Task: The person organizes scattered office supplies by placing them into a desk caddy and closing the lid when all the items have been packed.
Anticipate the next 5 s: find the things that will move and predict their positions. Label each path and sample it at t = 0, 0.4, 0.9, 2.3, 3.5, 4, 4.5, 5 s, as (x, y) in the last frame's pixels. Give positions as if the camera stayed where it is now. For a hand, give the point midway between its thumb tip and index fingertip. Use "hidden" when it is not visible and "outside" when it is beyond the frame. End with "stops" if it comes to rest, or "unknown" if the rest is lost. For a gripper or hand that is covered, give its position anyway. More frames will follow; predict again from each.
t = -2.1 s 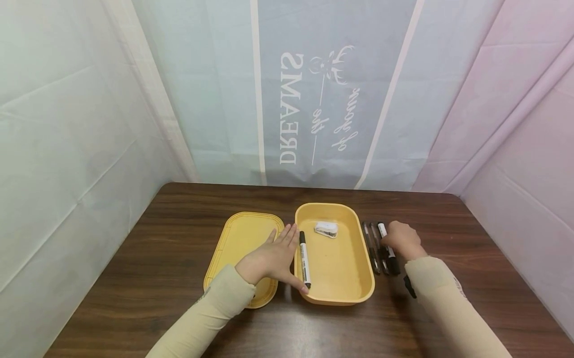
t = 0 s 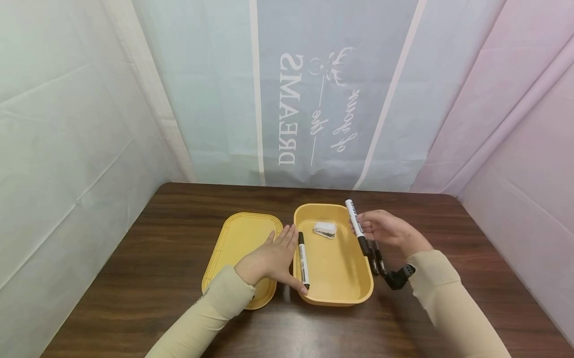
white marker with black cap: (357, 228) (349, 228) (337, 244) (316, 258) stops
right hand: (361, 222) (352, 224) (340, 241) (321, 255) (323, 249) (324, 234) (343, 218) (358, 215)

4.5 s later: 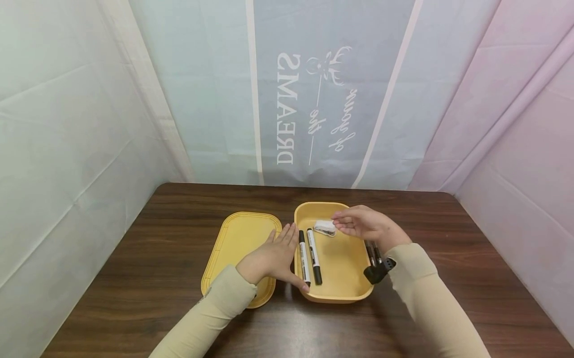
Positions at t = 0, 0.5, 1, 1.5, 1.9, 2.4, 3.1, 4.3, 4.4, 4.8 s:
right hand: (341, 217) (356, 214) (368, 216) (374, 221) (381, 231) (390, 236) (386, 247) stops

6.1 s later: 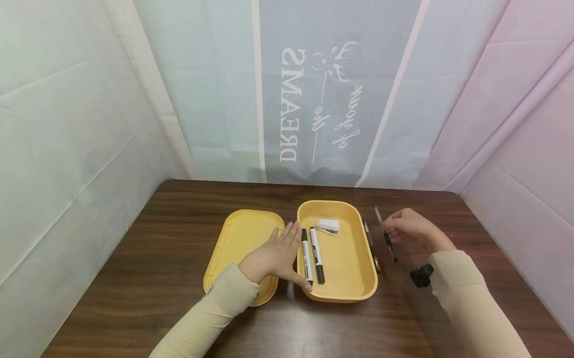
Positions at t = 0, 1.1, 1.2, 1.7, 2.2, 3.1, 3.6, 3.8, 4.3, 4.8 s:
clear pen with black grip: (386, 234) (365, 223) (362, 223) (345, 232) (336, 245) (331, 258) stops
right hand: (390, 231) (368, 221) (365, 221) (352, 230) (340, 243) (334, 251) stops

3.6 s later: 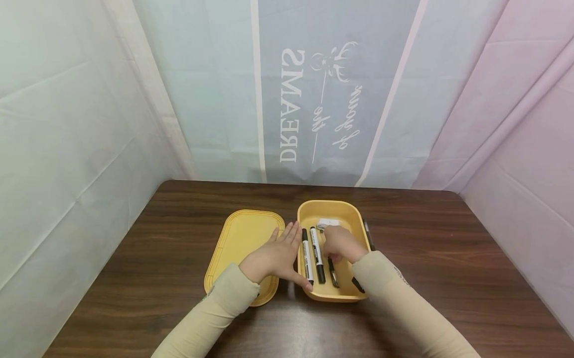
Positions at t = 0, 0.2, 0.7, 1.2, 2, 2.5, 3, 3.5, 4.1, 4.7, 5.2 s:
clear pen with black grip: (370, 237) (370, 237) (370, 237) (370, 237) (370, 237) (370, 237) (370, 237) (370, 237) (370, 237) (379, 245) (379, 250)
right hand: (335, 254) (335, 254) (333, 254) (331, 254) (333, 230) (354, 220) (365, 226) (387, 231) (383, 234) (380, 244) (386, 249)

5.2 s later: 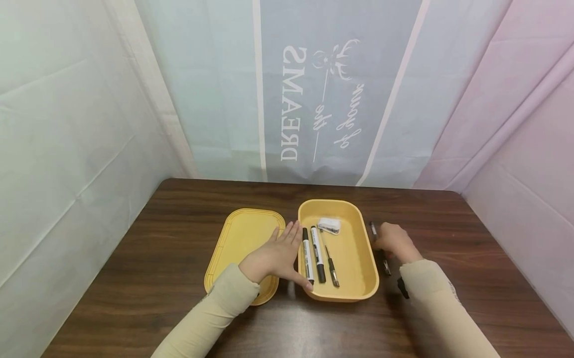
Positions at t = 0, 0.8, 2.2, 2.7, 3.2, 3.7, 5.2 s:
clear pen with black grip: (380, 248) (382, 258) (387, 222) (373, 211) (360, 205) (345, 221) (340, 267)
right hand: (387, 248) (392, 250) (399, 228) (385, 221) (371, 219) (354, 228) (345, 259)

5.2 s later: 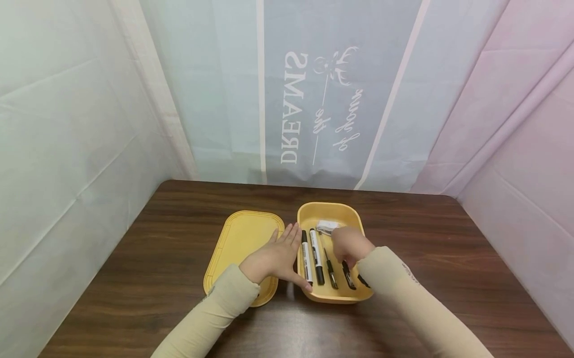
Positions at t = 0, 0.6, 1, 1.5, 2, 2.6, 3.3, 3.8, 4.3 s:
right hand: (346, 259) (346, 261) (343, 259) (332, 248) (307, 236) (258, 279) (266, 287) unknown

